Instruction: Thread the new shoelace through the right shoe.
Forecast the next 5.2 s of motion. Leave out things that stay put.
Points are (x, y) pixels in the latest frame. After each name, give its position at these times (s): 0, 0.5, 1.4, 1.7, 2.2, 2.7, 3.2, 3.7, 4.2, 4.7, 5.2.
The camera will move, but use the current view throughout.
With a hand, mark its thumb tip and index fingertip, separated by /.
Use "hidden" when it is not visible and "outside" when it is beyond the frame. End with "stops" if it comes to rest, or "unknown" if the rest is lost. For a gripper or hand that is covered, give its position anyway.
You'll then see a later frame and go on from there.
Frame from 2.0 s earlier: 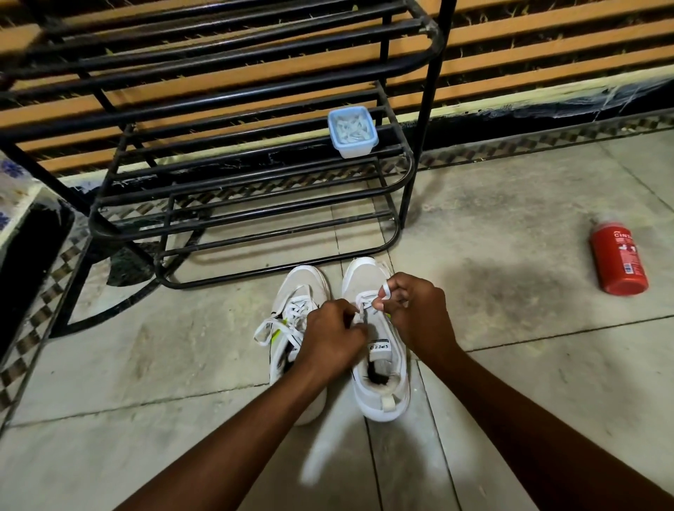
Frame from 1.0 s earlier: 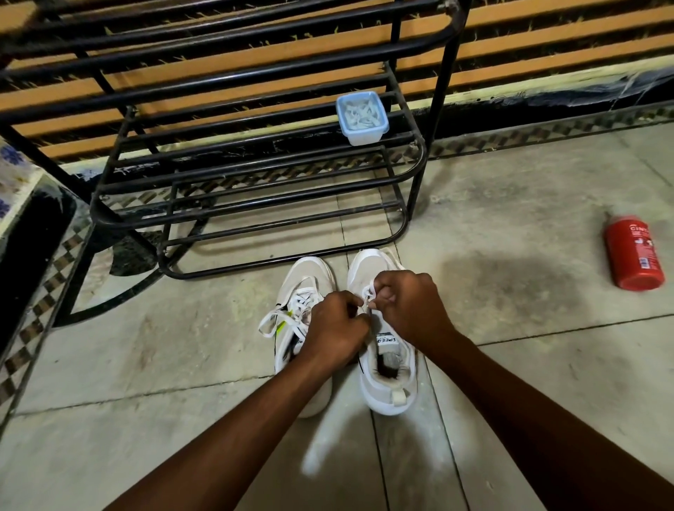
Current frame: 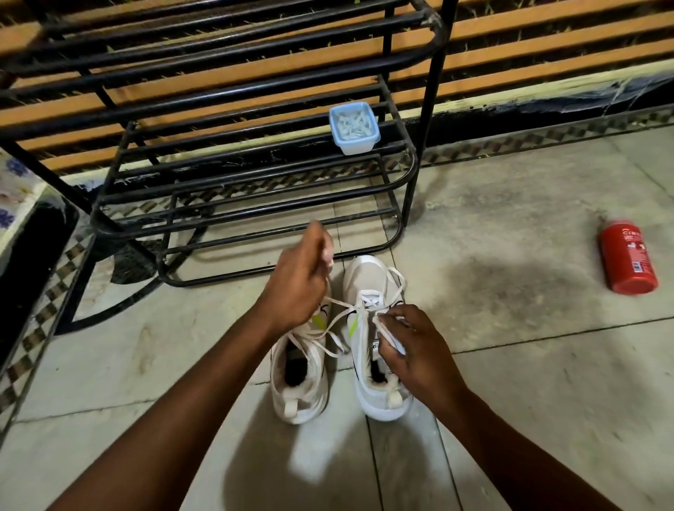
white shoelace: (363, 305) (355, 305) (371, 303) (369, 305) (367, 305) (362, 303) (330, 258) (321, 268) (339, 264) (370, 301) (376, 302)
left hand: (320, 257)/(328, 255) (337, 247)/(339, 270) (361, 291)/(360, 286) (354, 311)/(349, 307) (341, 320)/(344, 304) (352, 252)/(357, 253) (269, 277)/(280, 278) (227, 326)/(230, 333) (285, 292)/(290, 297) (358, 303)/(356, 303) (370, 306)/(365, 306)
right hand: (381, 343)/(377, 321) (381, 342)/(378, 319) (379, 342)/(379, 325) (379, 341)/(382, 327) (379, 341)/(382, 327) (380, 317)/(378, 293) (354, 253)/(353, 258) (369, 240)/(371, 255) (382, 294)/(377, 289) (382, 321)/(381, 316) (400, 323)/(393, 316)

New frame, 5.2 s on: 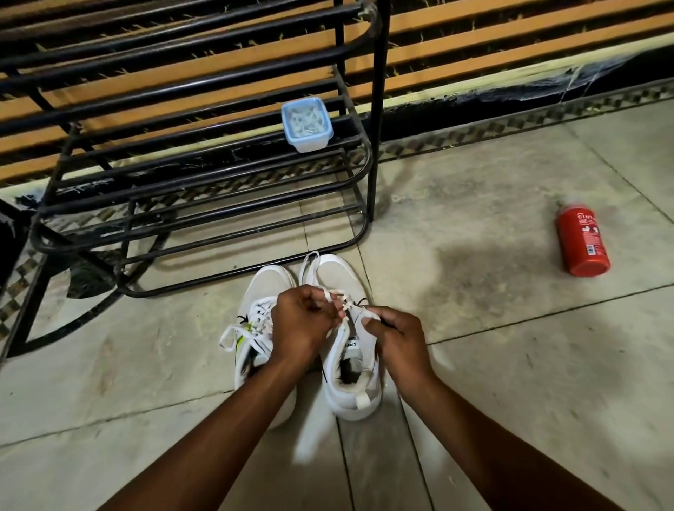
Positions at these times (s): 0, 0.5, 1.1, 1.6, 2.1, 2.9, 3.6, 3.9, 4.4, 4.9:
white shoelace: (341, 300) (341, 301) (341, 303) (337, 300) (338, 302) (337, 304) (345, 307) (355, 286) (345, 305) (362, 294)
left hand: (335, 305)/(330, 306) (336, 306)/(331, 311) (338, 309)/(330, 313) (335, 315)/(335, 313) (341, 310)/(342, 310) (345, 320)/(322, 309) (344, 320)/(323, 304) (340, 324)/(327, 311) (348, 322)/(326, 304) (322, 307)/(323, 297)
right hand: (365, 321)/(358, 313) (364, 322)/(357, 313) (363, 322)/(354, 314) (359, 320)/(353, 316) (357, 307)/(352, 309) (360, 296)/(361, 295) (363, 310)/(363, 314) (370, 259)/(364, 267) (377, 309)/(371, 310) (368, 277)/(364, 283)

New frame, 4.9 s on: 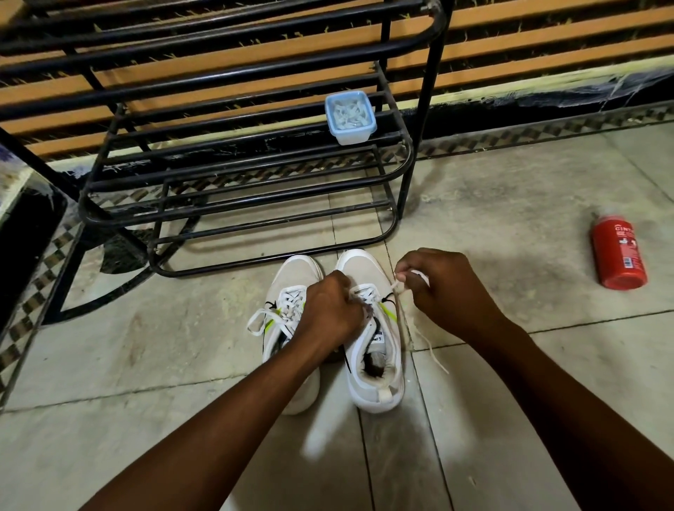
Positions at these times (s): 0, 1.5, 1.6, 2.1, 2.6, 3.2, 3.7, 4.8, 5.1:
white shoelace: (396, 289) (402, 292) (395, 292) (360, 295) (356, 296) (353, 299) (351, 300) (341, 298) (355, 302)
left hand: (351, 299)/(352, 289) (372, 335)/(373, 311) (375, 339)/(364, 322) (345, 332)/(348, 322) (348, 330)/(348, 322) (350, 324)/(349, 320) (350, 325)/(351, 317) (289, 273)/(295, 259) (319, 300)/(317, 295)
right hand: (405, 272)/(399, 278) (413, 296)/(411, 295) (405, 293)/(403, 292) (367, 301)/(374, 305) (362, 306)/(367, 307) (359, 305)/(370, 315) (352, 315)/(358, 308) (386, 329)/(376, 315) (386, 329)/(374, 314)

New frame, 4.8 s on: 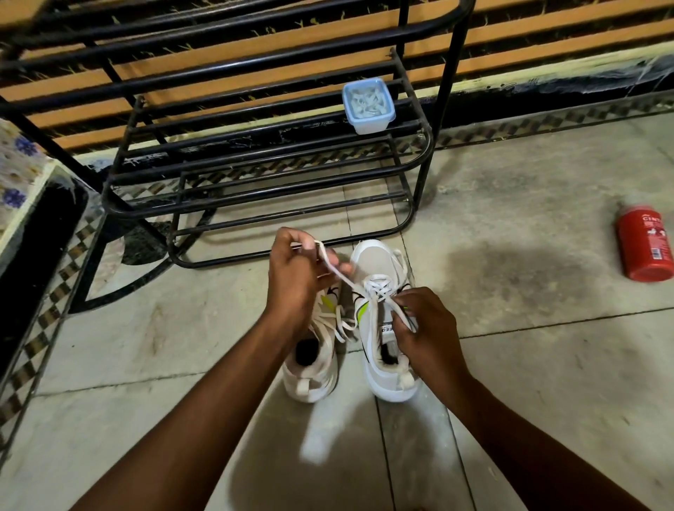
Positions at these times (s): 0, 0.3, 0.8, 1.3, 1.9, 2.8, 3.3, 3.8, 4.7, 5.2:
white shoelace: (359, 288) (373, 293) (362, 294) (377, 291) (366, 270) (344, 248) (369, 250) (387, 274) (388, 283) (391, 287)
left hand: (308, 263)/(314, 249) (336, 291)/(334, 285) (322, 267)/(323, 274) (360, 310)/(361, 299) (356, 213)/(352, 217) (248, 295)/(259, 296) (303, 276)/(297, 282) (366, 288)/(359, 287) (380, 291)/(376, 295) (383, 299)/(380, 303)
right hand: (403, 319)/(393, 305) (403, 319)/(392, 304) (407, 319)/(397, 306) (401, 316)/(401, 310) (374, 268)/(382, 222) (383, 232)/(376, 229) (396, 261)/(406, 237) (420, 276)/(417, 251) (398, 326)/(398, 283) (407, 308)/(407, 295)

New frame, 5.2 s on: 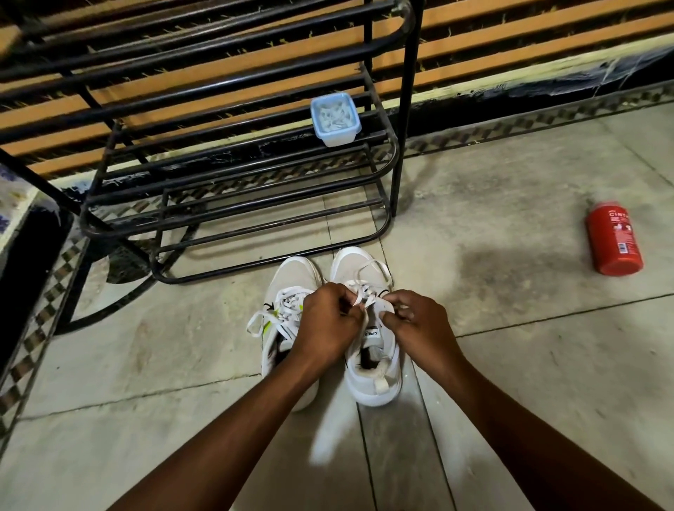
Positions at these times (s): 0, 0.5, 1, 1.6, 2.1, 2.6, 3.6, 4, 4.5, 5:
white shoelace: (365, 294) (368, 290) (367, 290) (366, 290) (369, 290) (367, 288) (379, 288) (385, 299) (385, 282) (375, 264)
left hand: (358, 305)/(356, 310) (363, 302)/(358, 311) (363, 299)/(360, 307) (366, 295)/(361, 302) (363, 306)/(369, 304) (373, 304)/(364, 297) (376, 326)/(355, 301) (375, 326)/(353, 297) (363, 301)/(364, 278) (351, 260)/(358, 258)
right hand: (383, 313)/(383, 301) (384, 316)/(384, 303) (383, 317)/(383, 301) (382, 315)/(381, 300) (376, 311)/(377, 310) (389, 302)/(384, 302) (408, 251)/(397, 266) (415, 290)/(419, 301) (407, 254)/(396, 251) (424, 281)/(419, 295)

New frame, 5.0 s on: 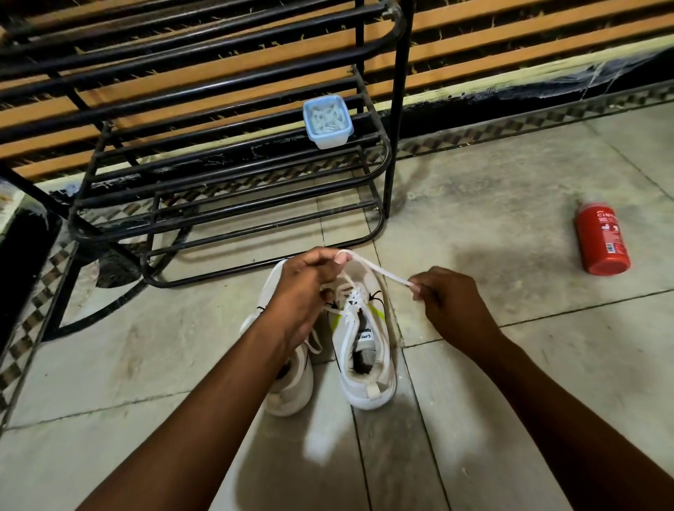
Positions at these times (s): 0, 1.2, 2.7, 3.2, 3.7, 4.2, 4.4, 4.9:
white shoelace: (369, 266) (348, 298) (341, 303) (350, 305) (339, 302) (331, 305) (345, 299) (330, 305)
left hand: (344, 262)/(351, 260) (335, 326)/(339, 326) (337, 324)/(337, 318) (325, 327)/(341, 328) (297, 327)/(309, 315) (288, 268)/(294, 269) (315, 318)/(331, 305) (304, 268)/(309, 275)
right hand: (417, 282)/(413, 297) (353, 309)/(359, 305) (358, 314)/(345, 294) (348, 316)/(353, 301) (362, 330)/(372, 306) (369, 328)/(372, 320) (368, 327)/(373, 321) (371, 329)/(374, 326)

